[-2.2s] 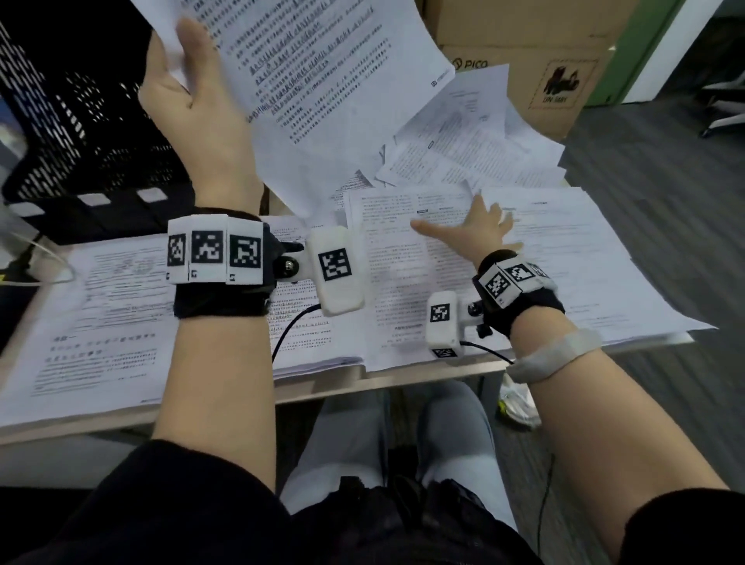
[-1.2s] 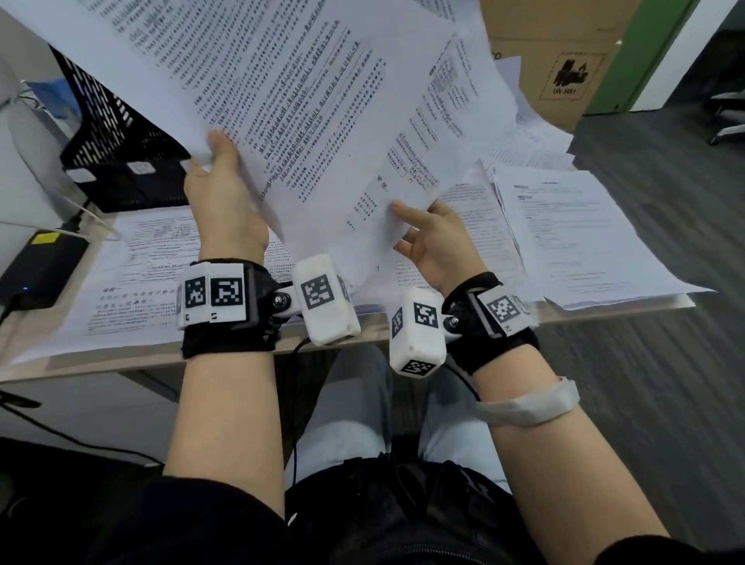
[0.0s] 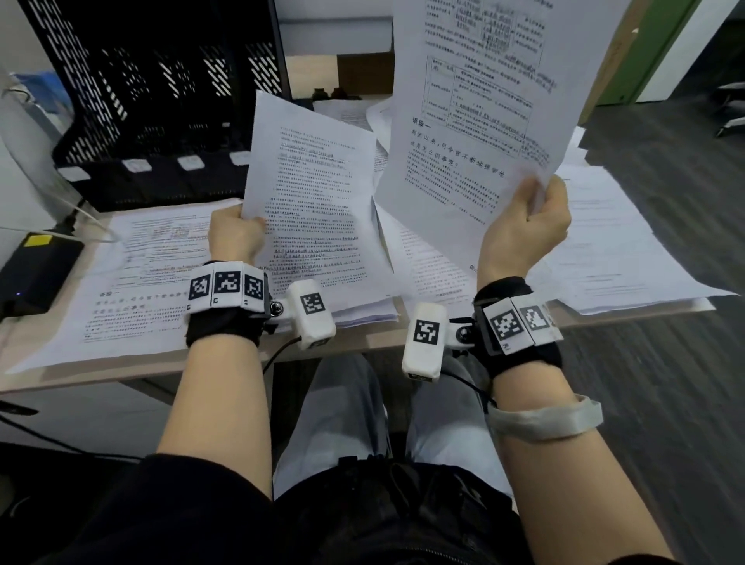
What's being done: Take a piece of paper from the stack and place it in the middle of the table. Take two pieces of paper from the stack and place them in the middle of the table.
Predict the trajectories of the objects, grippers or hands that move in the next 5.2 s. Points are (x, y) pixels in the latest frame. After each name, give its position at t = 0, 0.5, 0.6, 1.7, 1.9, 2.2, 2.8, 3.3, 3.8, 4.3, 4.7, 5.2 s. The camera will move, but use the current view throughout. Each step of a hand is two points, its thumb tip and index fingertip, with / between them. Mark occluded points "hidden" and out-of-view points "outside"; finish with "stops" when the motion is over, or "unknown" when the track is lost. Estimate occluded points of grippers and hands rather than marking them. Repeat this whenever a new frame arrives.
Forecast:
densely printed sheet with underlines: (317, 204) (315, 233) stops
printed sheet with table and heading: (483, 99) (473, 111) (470, 104) (234, 253) (214, 261) (197, 258) (188, 257) (185, 265) stops
left hand: (257, 220)/(258, 215) (255, 246)/(238, 228) (251, 237)/(223, 216) (47, 325)/(53, 301) (59, 344)/(63, 327) (56, 348)/(51, 339) (29, 343)/(33, 326) (107, 280)/(111, 258) (273, 269)/(278, 260) (361, 192)/(372, 192) (433, 160)/(435, 154) (428, 162)/(403, 154)
right hand: (534, 176)/(519, 175) (519, 188)/(509, 194) (515, 185)/(508, 191) (258, 279)/(249, 281) (236, 282)/(245, 290) (226, 281)/(217, 291) (198, 267)/(211, 260) (247, 274)/(253, 254) (298, 352)/(305, 296) (434, 224)/(432, 210) (506, 188)/(525, 168) (481, 226)/(545, 200)

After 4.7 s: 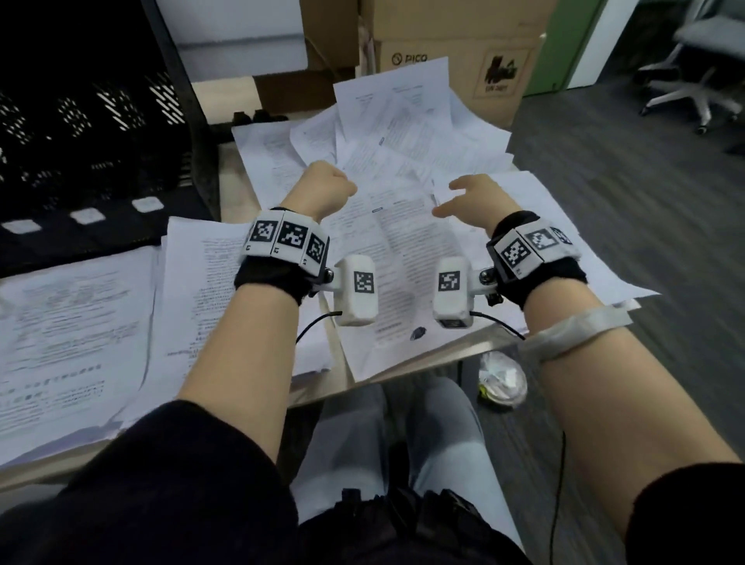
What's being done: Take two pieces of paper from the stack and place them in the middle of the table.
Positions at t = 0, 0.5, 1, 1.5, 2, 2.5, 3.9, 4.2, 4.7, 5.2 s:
two-column sheet with black stamp: (407, 146) (407, 146) (417, 149) (419, 136) (427, 117) (433, 103) (374, 137) (374, 137) (390, 127) (374, 74)
loose bunch of printed sheets: (317, 137) (317, 137) (328, 112) (337, 88) (341, 76) (348, 63) (287, 131) stops
left hand: (352, 190)/(350, 186) (356, 184)/(331, 177) (364, 165)/(356, 163) (365, 152)/(356, 148) (368, 127)/(370, 130) (369, 90)/(369, 93) (341, 183)/(272, 185) (333, 174)/(315, 181) (362, 170)/(355, 172) (343, 120)/(333, 125)
right hand: (430, 211)/(450, 185) (417, 245)/(478, 210) (418, 246)/(476, 210) (418, 246)/(477, 210) (419, 251)/(482, 212) (416, 255)/(484, 214) stops

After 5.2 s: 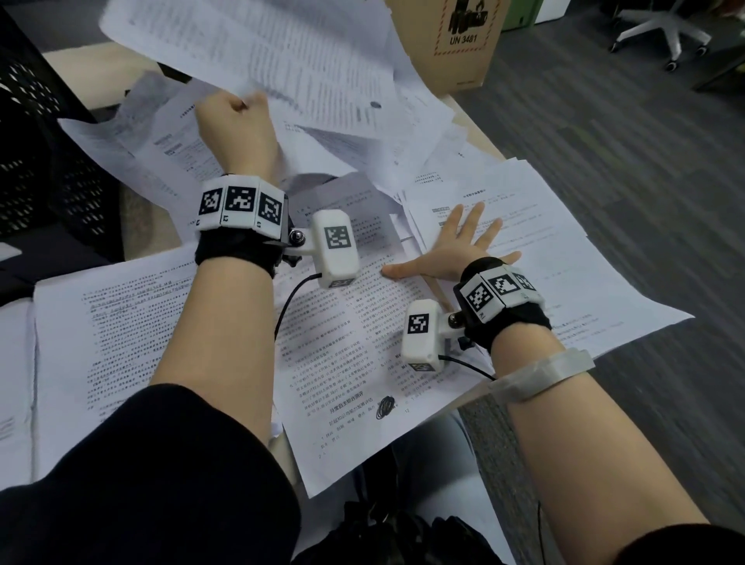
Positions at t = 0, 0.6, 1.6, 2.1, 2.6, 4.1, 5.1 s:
two-column sheet with black stamp: (274, 52) outside hidden hidden outside (262, 314) (330, 315)
printed sheet with table and heading: (378, 146) (264, 47) (183, 209) (173, 317) (148, 189) (510, 217) (652, 220)
densely printed sheet with underlines: hidden hidden hidden hidden (274, 135) (730, 187) outside
left hand: (262, 106)/(245, 118) outside/(105, 0) outside outside outside (177, 363)/(167, 328) (269, 362)/(251, 328)
right hand: (378, 280)/(458, 212) (380, 281)/(459, 210) (330, 238)/(316, 243) (318, 302)/(304, 267) (324, 336)/(306, 316) (567, 343)/(576, 324) (652, 366)/(658, 329)

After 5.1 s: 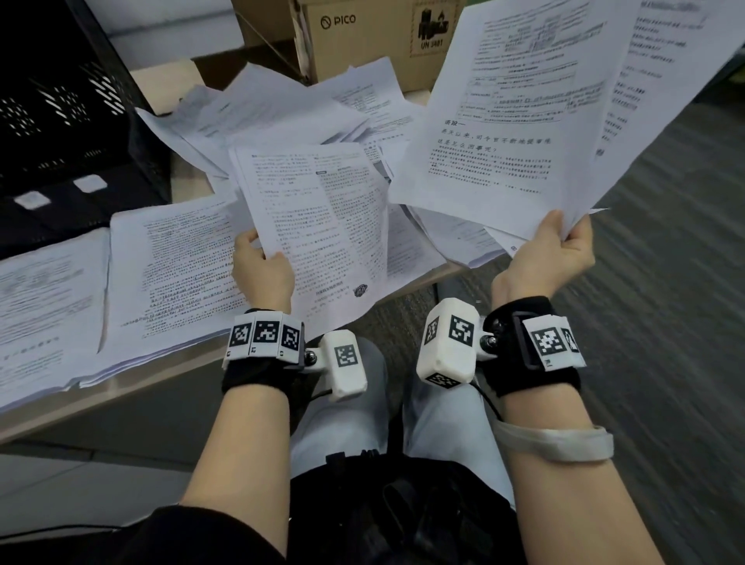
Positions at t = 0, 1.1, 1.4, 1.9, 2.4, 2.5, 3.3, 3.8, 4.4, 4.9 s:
two-column sheet with black stamp: (320, 227) (305, 233) stops
printed sheet with table and heading: (524, 105) (412, 84) (342, 99) (225, 137) (125, 193) (120, 203) (7, 270) outside outside outside
densely printed sheet with underlines: (658, 76) (565, 52) (496, 61) (352, 70) (207, 102) (179, 108) (59, 172) (21, 207) (37, 193) (30, 181)
left hand: (273, 256)/(261, 232) (248, 190)/(264, 206) (289, 202)/(283, 169) (167, 221)/(181, 218) (71, 282)/(91, 280) (54, 289)/(75, 277) outside outside outside (38, 376)/(44, 360)
right hand: (547, 218)/(552, 195) (492, 206)/(496, 185) (450, 210)/(448, 193) (373, 201)/(357, 200) (268, 225)/(260, 212) (242, 242)/(235, 216) (126, 262)/(101, 264) (75, 254)/(108, 282) (94, 248)/(136, 274) (113, 235)/(135, 261)

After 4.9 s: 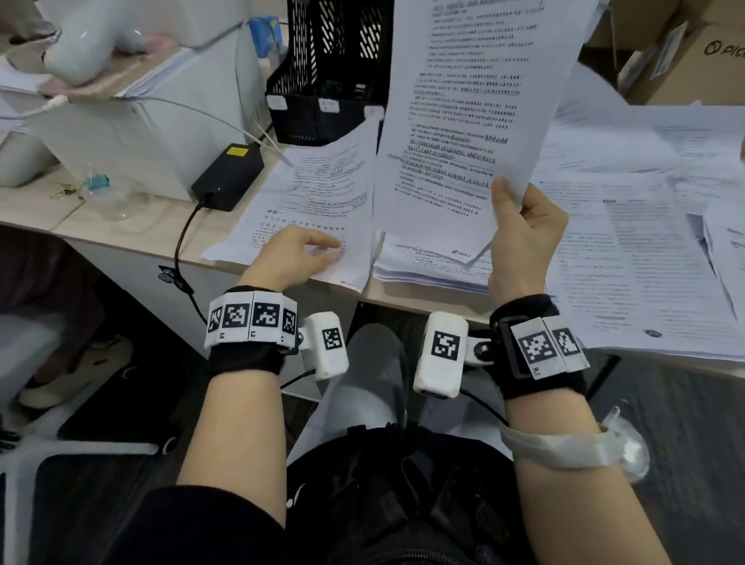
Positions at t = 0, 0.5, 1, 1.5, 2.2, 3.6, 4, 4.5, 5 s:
densely printed sheet with underlines: (471, 105) (551, 89) (635, 128) (521, 120) (447, 200) hidden hidden hidden hidden
densely printed sheet with underlines: hidden hidden hidden (653, 155) (709, 152) (463, 220) (453, 220) (417, 190) (417, 190)
left hand: (340, 252)/(340, 241) (392, 161)/(377, 145) (457, 168)/(451, 209) (377, 180)/(383, 218) (336, 223)/(347, 235) (373, 195)/(382, 238) (378, 199)/(390, 221) (499, 297)/(495, 284) (557, 249)/(558, 232)
right hand: (493, 176)/(483, 205) (593, 171)/(574, 183) (695, 223)/(679, 208) (702, 232)/(682, 236) outside/(742, 264) (547, 255)/(573, 270) (532, 238)/(545, 233) (571, 251)/(568, 247) (670, 228)/(657, 227)

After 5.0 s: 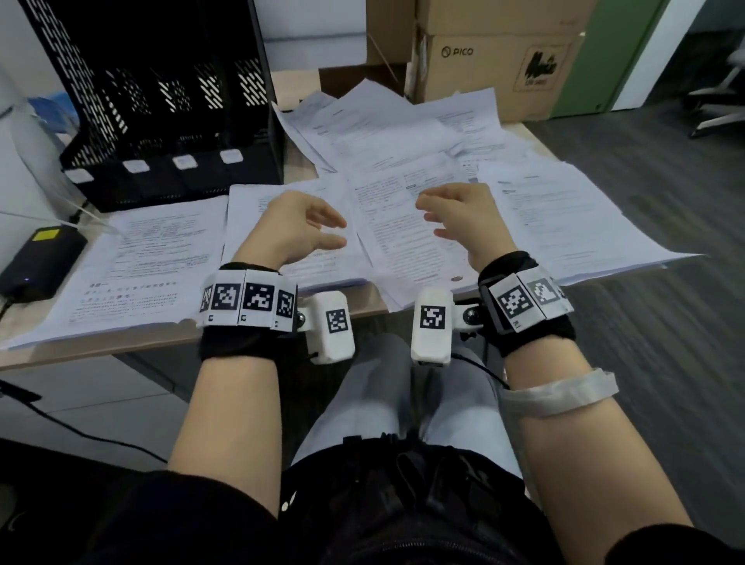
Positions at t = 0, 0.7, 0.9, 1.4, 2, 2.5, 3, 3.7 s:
loose bunch of printed sheets: (367, 128) (367, 128) (367, 128) (384, 129) (372, 92) (362, 40) (362, 0) (389, 96)
left hand: (347, 239)/(346, 224) (347, 149)/(337, 155) (344, 159)/(325, 166) (348, 140)/(342, 143) (335, 105)/(339, 121) (311, 4)/(328, 24) outside (318, 126)/(330, 116)
right hand: (417, 198)/(415, 199) (424, 183)/(473, 151) (424, 204)/(478, 172) (419, 214)/(473, 186) (421, 216)/(473, 188) (421, 214)/(473, 185) (448, 153)/(460, 163) (494, 182)/(494, 182)

